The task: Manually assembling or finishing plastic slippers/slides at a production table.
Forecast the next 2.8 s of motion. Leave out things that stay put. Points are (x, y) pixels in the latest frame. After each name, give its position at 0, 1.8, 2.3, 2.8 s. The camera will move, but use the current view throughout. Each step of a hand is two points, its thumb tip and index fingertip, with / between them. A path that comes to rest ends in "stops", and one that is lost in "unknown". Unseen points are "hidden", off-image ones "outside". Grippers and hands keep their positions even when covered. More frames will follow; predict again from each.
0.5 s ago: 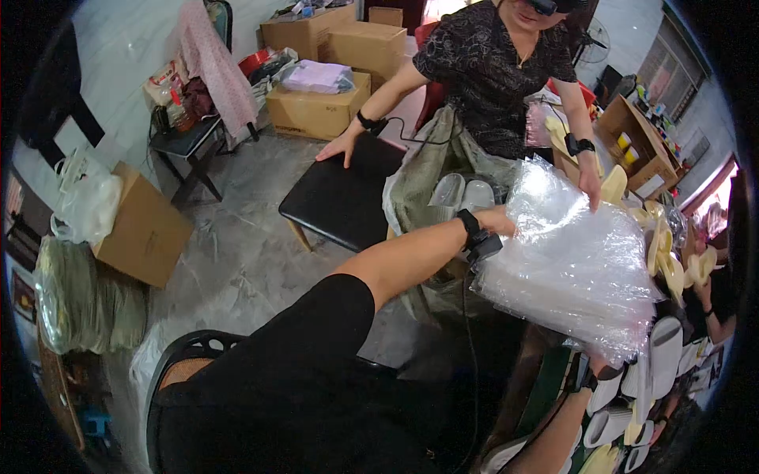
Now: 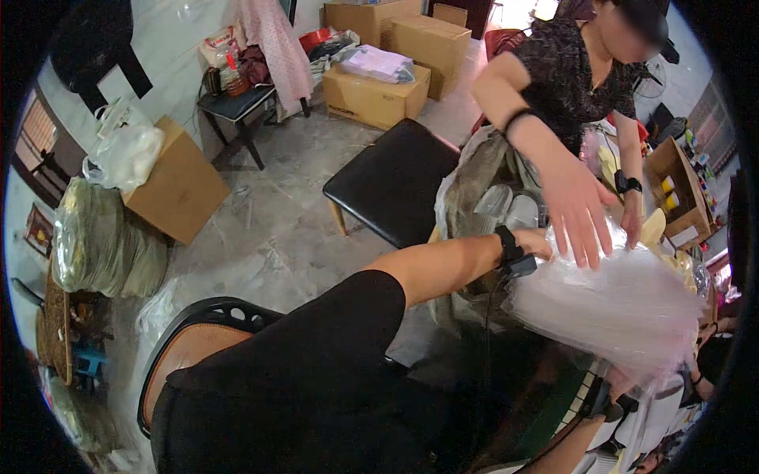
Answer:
stack of clear plastic bags: (611, 296) (695, 255) stops
left hand: (548, 263)/(545, 262) (581, 431)/(585, 429) (557, 464)/(560, 465) (561, 463)/(563, 462)

